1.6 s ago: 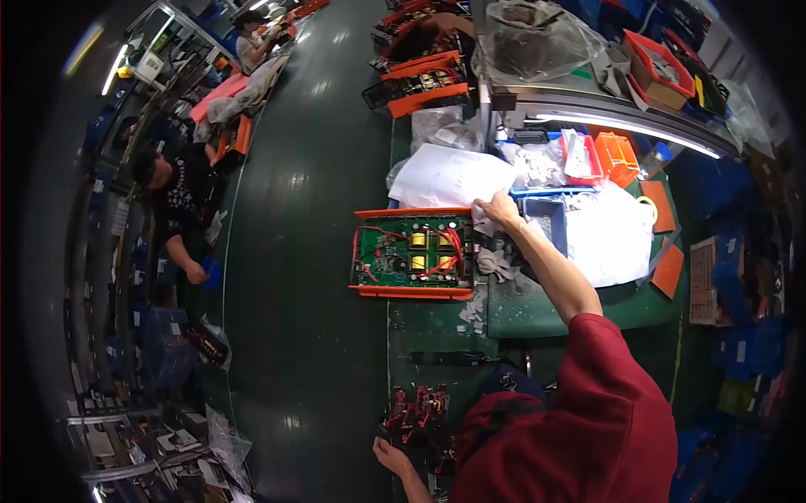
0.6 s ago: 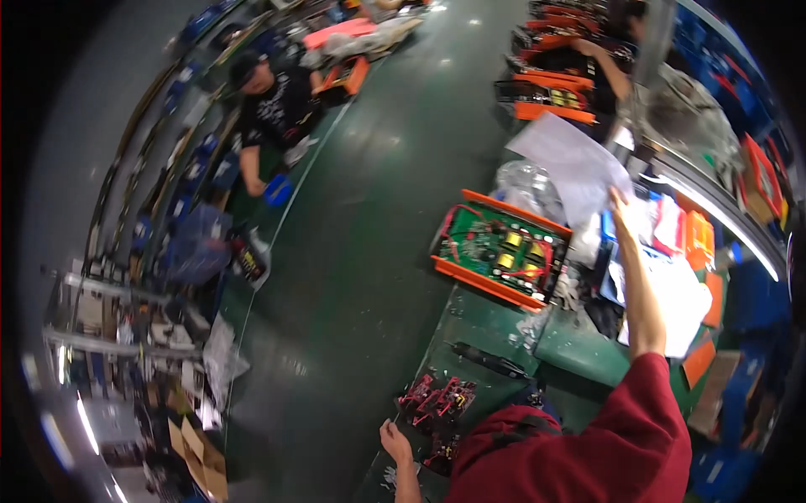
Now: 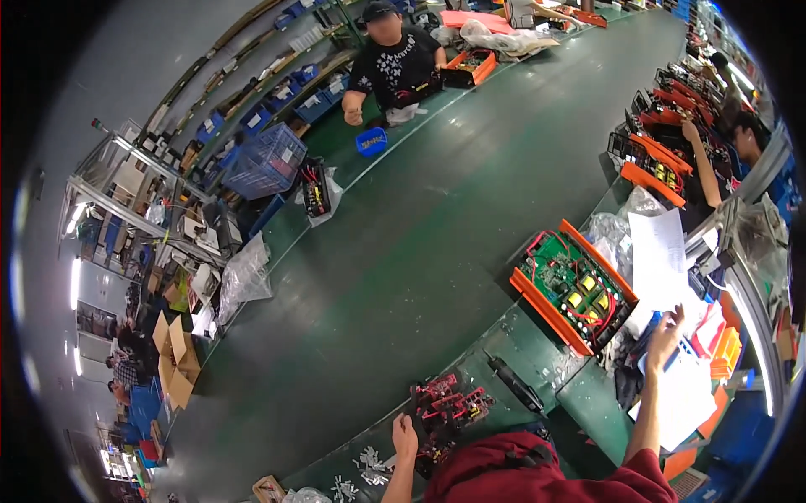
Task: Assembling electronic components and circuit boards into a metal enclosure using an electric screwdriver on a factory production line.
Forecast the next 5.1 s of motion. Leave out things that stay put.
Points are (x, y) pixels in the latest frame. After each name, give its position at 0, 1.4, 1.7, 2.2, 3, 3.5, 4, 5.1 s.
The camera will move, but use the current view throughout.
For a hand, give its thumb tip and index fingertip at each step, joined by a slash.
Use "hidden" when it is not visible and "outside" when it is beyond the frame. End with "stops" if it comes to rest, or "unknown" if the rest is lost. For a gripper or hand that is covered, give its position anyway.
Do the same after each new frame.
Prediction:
red circuit board assembly with black end cap: (437, 409) (442, 389) (450, 376) (438, 390) (434, 388) (437, 384) (440, 380) (420, 401)
red circuit board assembly with black end cap: (469, 409) (477, 393) (503, 329) (511, 312) (451, 345) (462, 368) (455, 377) (436, 393)
left hand: (403, 416)/(399, 412) (433, 396)/(420, 398) (426, 382)/(432, 379) (423, 399)/(413, 403) (429, 394)/(409, 393) (446, 389)/(417, 390) (439, 386)/(414, 401) (415, 413)/(423, 405)
right hand: (664, 316)/(675, 307) (513, 399)/(515, 386) (492, 388)/(490, 385) (525, 346)/(532, 341) (456, 368)/(453, 343) (449, 403)/(446, 382) (468, 384)/(465, 377) (490, 373)/(492, 365)

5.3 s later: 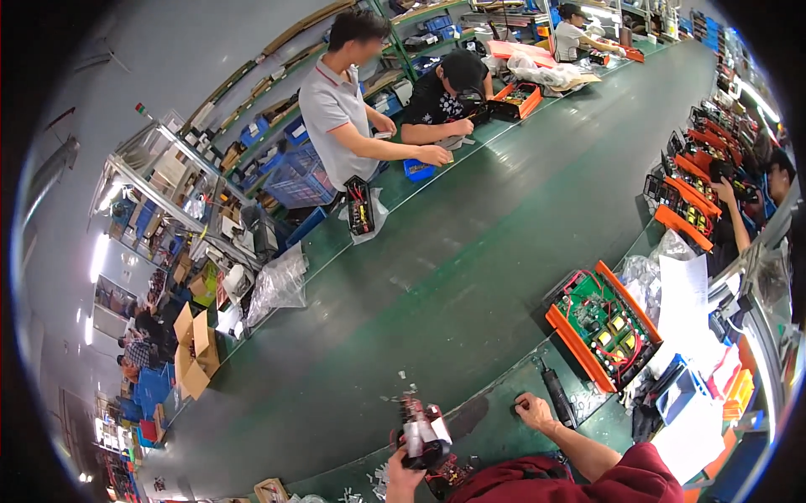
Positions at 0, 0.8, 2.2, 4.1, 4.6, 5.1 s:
red circuit board assembly with black end cap: (418, 436) (454, 430) (431, 440) (318, 495) (320, 494) (292, 489)
red circuit board assembly with black end cap: (432, 431) (473, 429) (449, 440) (326, 483) (323, 484) (294, 483)
left hand: (403, 452)/(411, 444) (466, 456)/(460, 437) (420, 454)/(437, 439) outside/(328, 502) outside/(320, 493) (292, 499)/(294, 493)
right hand: (513, 408)/(516, 402) (512, 396)/(513, 402) (500, 282)/(505, 278) (513, 400)/(518, 402) (485, 460)/(489, 463) (474, 457)/(481, 459)

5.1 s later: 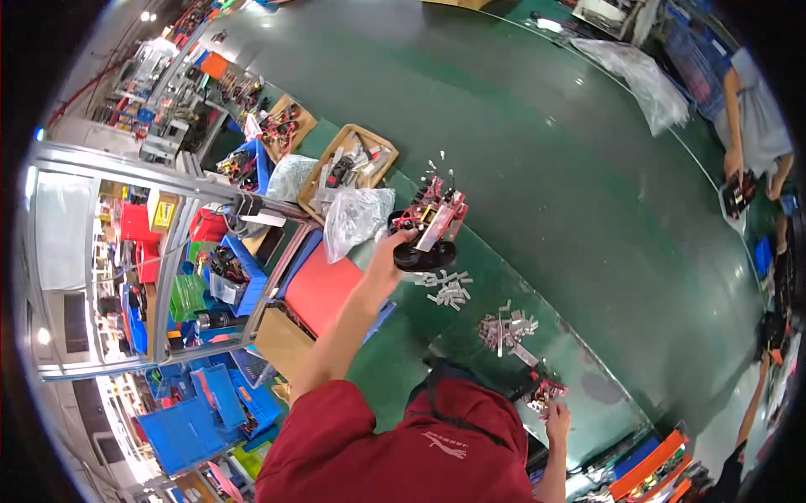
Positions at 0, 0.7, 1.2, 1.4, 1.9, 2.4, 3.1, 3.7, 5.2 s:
red circuit board assembly with black end cap: (422, 224) (297, 159) (301, 145) (307, 134) hidden hidden hidden hidden hidden
red circuit board assembly with black end cap: (441, 226) (307, 151) (319, 143) (319, 134) hidden hidden hidden hidden hidden
flat gray metal plate: (525, 356) (525, 356) (525, 356) (525, 356) (525, 356) (525, 356) (525, 356) (525, 356) (524, 413)
left hand: (407, 233)/(415, 228) (290, 153)/(296, 153) (313, 146)/(288, 150) (302, 133)/(284, 122) (376, 123)/(374, 106) (517, 287)/(529, 269) (501, 376)/(513, 369) (525, 361)/(539, 350) (525, 412)/(534, 403)
right hand: (548, 402)/(542, 405) (550, 434)/(550, 438) (579, 400)/(576, 410) (564, 436)/(557, 444) outside (477, 499)/(473, 494) (504, 455)/(504, 455) (553, 408)/(559, 408) (527, 429)/(531, 415)

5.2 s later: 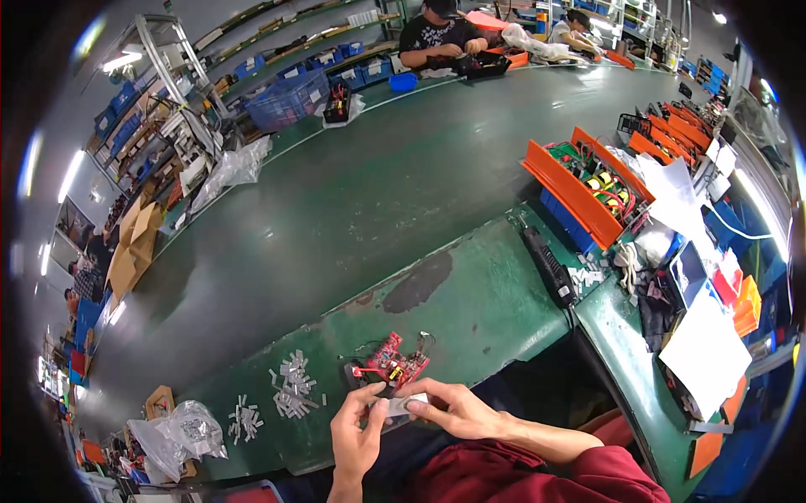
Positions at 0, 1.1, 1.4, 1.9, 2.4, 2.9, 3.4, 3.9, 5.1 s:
flat gray metal plate: (403, 405) (416, 413) (413, 404) (409, 382) (401, 379) (409, 383) (417, 387) hidden (411, 392)
black electric screwdriver: (549, 265) (549, 265) (549, 265) (549, 265) (549, 265) (549, 265) (549, 265) (543, 261) (484, 424)
left hand: (380, 403)/(376, 387) (411, 429)/(414, 419) (412, 417)/(409, 411) (410, 392)/(404, 385) (404, 390)/(398, 381) (407, 409)/(404, 400) (412, 403)/(407, 389) (409, 403)/(404, 395) (404, 401)/(404, 390)
right hand: (409, 406)/(395, 396) (425, 404)/(407, 413) (429, 413)/(421, 397) (429, 383)/(419, 373) (420, 379)/(413, 371) (424, 394)/(414, 387) (531, 301)/(529, 290) (549, 293)/(558, 265) (489, 461)/(492, 441)

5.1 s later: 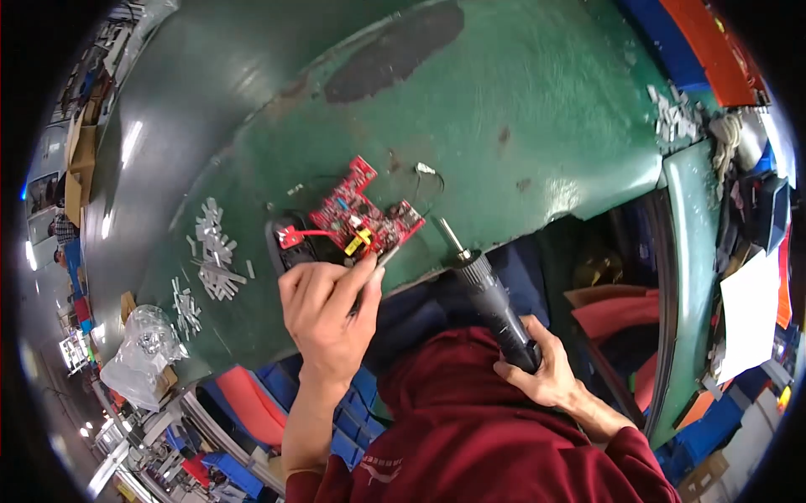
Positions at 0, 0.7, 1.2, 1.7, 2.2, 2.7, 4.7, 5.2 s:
red circuit board with black fan end cap: (355, 224) (356, 225) (357, 227) (357, 230) (352, 228) (353, 229) (119, 378) (92, 326)
black electric screwdriver: (496, 311) (479, 327) (456, 337) (456, 342) (449, 337) (468, 341) hidden (553, 47)
left hand: (372, 275)/(368, 260) (368, 278)/(368, 263) (372, 279)/(368, 263) (370, 284)/(372, 263) (370, 281)/(369, 263) (376, 276)/(369, 270) (122, 377)/(126, 383) (85, 311)/(90, 315)
right hand: (494, 369)/(503, 337) (484, 388)/(492, 351) (506, 366)/(482, 352) (509, 367)/(484, 354) (492, 361)/(474, 346) (507, 331)/(465, 354) (370, 188)/(397, 201) (320, 231)/(346, 234)

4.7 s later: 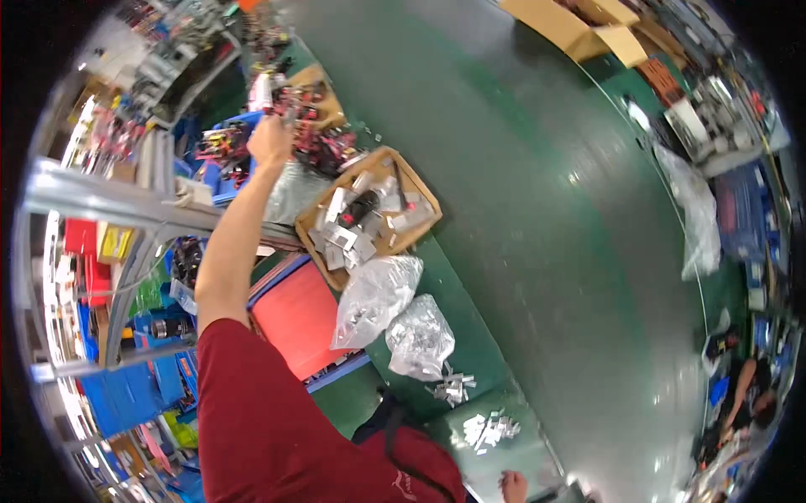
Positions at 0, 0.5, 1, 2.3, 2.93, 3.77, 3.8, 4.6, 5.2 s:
white paper sheet with handwriting: outside outside outside outside (481, 388) (301, 149) (303, 150) (295, 170) (295, 170)
red circuit board with black fan end cap: (280, 111) (418, 223) (609, 411) (587, 465) (332, 336) (276, 182) (279, 170) (290, 172) (290, 172)
flat gray metal plate: hidden hidden hidden (570, 468) (343, 355) (298, 182) (303, 173) (288, 162) hidden
left hand: (284, 125)/(275, 125) (435, 179)/(419, 169) (588, 421)/(592, 408) (552, 478)/(561, 479) (325, 369)/(321, 358) (291, 222)/(280, 215) (297, 203)/(288, 197) (350, 205)/(334, 182) (476, 379)/(491, 372)
right hand: (504, 474)/(498, 477) (494, 475)/(490, 474) outside outside (540, 360)/(550, 310) (343, 169)/(347, 150) (346, 167)/(352, 150) (529, 365)/(535, 352) (485, 477)/(487, 469)

